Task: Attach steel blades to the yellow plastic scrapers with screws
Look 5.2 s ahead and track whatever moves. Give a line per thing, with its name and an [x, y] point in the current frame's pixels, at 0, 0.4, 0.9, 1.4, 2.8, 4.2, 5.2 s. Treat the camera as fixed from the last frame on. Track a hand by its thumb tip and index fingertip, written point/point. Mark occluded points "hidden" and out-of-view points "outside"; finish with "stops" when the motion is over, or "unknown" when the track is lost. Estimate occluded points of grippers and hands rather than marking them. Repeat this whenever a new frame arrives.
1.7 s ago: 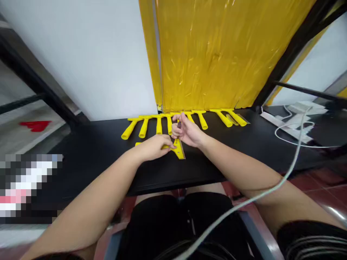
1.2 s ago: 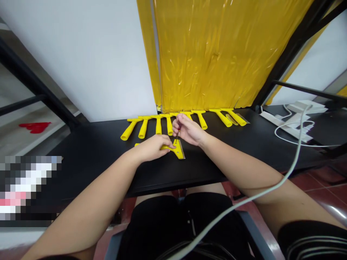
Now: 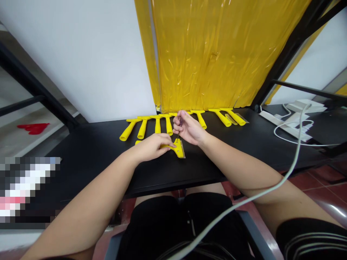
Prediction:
yellow plastic scraper: [169, 147] [170, 144] [169, 134] [171, 139] [168, 140] [169, 141] [163, 135]
small screwdriver: [179, 128] [188, 120] [199, 142] [199, 144] hidden hidden hidden
steel blade with yellow clamp plate: [183, 148] [183, 146] [182, 135] [184, 141] [193, 144] stops
left hand: [171, 149]/[177, 150] [171, 146]/[178, 146] [168, 138]/[174, 135] [170, 141]/[176, 141] [168, 143]/[175, 143] [169, 145]/[177, 146] [164, 140]/[167, 140]
right hand: [179, 109]/[180, 117] [196, 95]/[190, 108] [176, 132]/[179, 132] [177, 136]/[181, 136] [191, 142]/[192, 141] [176, 133]/[176, 132] [173, 141]/[172, 132]

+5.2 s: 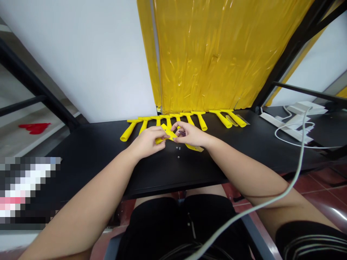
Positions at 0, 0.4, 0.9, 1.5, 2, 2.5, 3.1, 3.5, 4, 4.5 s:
yellow plastic scraper: [164, 136] [165, 138] [156, 146] [154, 147] stops
left hand: [164, 141]/[168, 141] [163, 143]/[168, 143] [151, 150]/[160, 147] [160, 147]/[165, 146] [158, 143]/[161, 142] [155, 144]/[157, 141] [152, 146]/[154, 141] [151, 147]/[151, 143] [152, 147]/[151, 144] [149, 149]/[147, 145]
right hand: [174, 142]/[172, 133] [176, 137]/[174, 137] [189, 144]/[188, 144] [180, 149]/[176, 150] [189, 144]/[188, 146] [188, 148]/[185, 149] [192, 143]/[191, 146] [194, 143]/[191, 144] [205, 153]/[202, 154] unknown

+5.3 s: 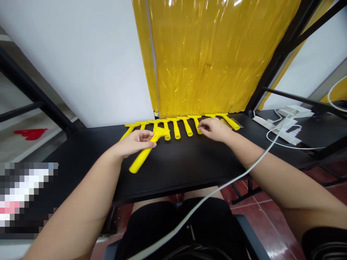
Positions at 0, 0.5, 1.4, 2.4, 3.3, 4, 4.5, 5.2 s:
yellow plastic scraper: [147, 149] [156, 129] [210, 123] [202, 124] stops
yellow plastic scraper: [197, 124] [197, 124] [197, 124] [196, 124] [160, 130] [153, 150] [168, 157] [169, 157]
small screwdriver: hidden hidden hidden hidden hidden [192, 125] [185, 134] [179, 137]
steel blade with yellow clamp plate: hidden hidden hidden hidden [142, 122] [171, 137] [184, 159] [184, 158]
left hand: [157, 147]/[156, 141] [162, 128]/[159, 127] [169, 146]/[168, 141] [169, 148]/[169, 145] [170, 139]/[172, 134] [168, 147]/[164, 148] [173, 162]/[174, 157] [174, 163]/[171, 160]
right hand: [201, 129]/[199, 130] [167, 151]/[167, 138] [205, 122]/[208, 125] [193, 129]/[199, 124] [181, 137]/[183, 133] [188, 126]/[184, 124] [183, 128]/[186, 121] [176, 136]/[180, 127]

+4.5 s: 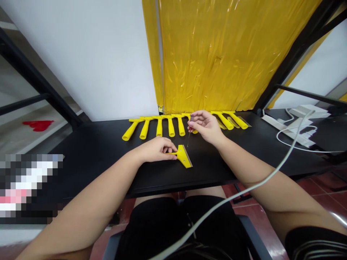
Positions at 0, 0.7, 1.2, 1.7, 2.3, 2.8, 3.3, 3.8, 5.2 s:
small screwdriver: [190, 131] [184, 134] [183, 136] [183, 135] [184, 134] [183, 133] [185, 134] [184, 133] [207, 177]
right hand: [189, 124]/[191, 117] [181, 132]/[185, 124] [180, 137]/[185, 126] [179, 134]/[186, 129] [183, 120]/[186, 125] [182, 118]/[180, 127] [183, 115]/[182, 126] [183, 115]/[181, 126] [204, 186]/[202, 177]

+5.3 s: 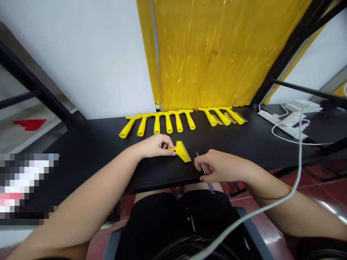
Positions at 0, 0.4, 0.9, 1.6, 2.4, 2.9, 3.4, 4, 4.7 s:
small screwdriver: [205, 174] [201, 139] [196, 131] [186, 138] [186, 140] stops
right hand: [205, 181]/[203, 176] [199, 143]/[195, 137] [195, 118]/[195, 113] [184, 138]/[190, 129] [188, 129]/[187, 131] [185, 125]/[187, 135] [186, 125]/[188, 134] [183, 122]/[184, 134] [186, 129]/[186, 135]

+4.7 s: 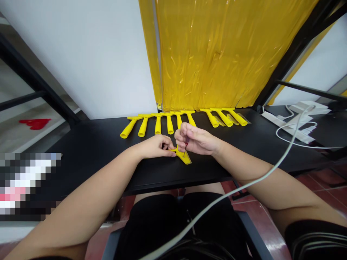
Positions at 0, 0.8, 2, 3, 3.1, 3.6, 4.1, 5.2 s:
yellow plastic scraper: [173, 151] [173, 151] [173, 151] [171, 148] [171, 148] [171, 146] [173, 145] [164, 136]
small screwdriver: [187, 143] [185, 131] [182, 133] [191, 126] [192, 127] [209, 144] [208, 147] hidden
steel blade with yellow clamp plate: [188, 155] [187, 153] [187, 153] [185, 150] [185, 150] [186, 149] [188, 149] [194, 147]
right hand: [186, 130]/[187, 136] [185, 115]/[188, 122] [182, 117]/[185, 127] [200, 101]/[193, 116] [195, 105]/[192, 117] [183, 142]/[182, 141] [183, 145]/[185, 145] [192, 144]/[194, 144]

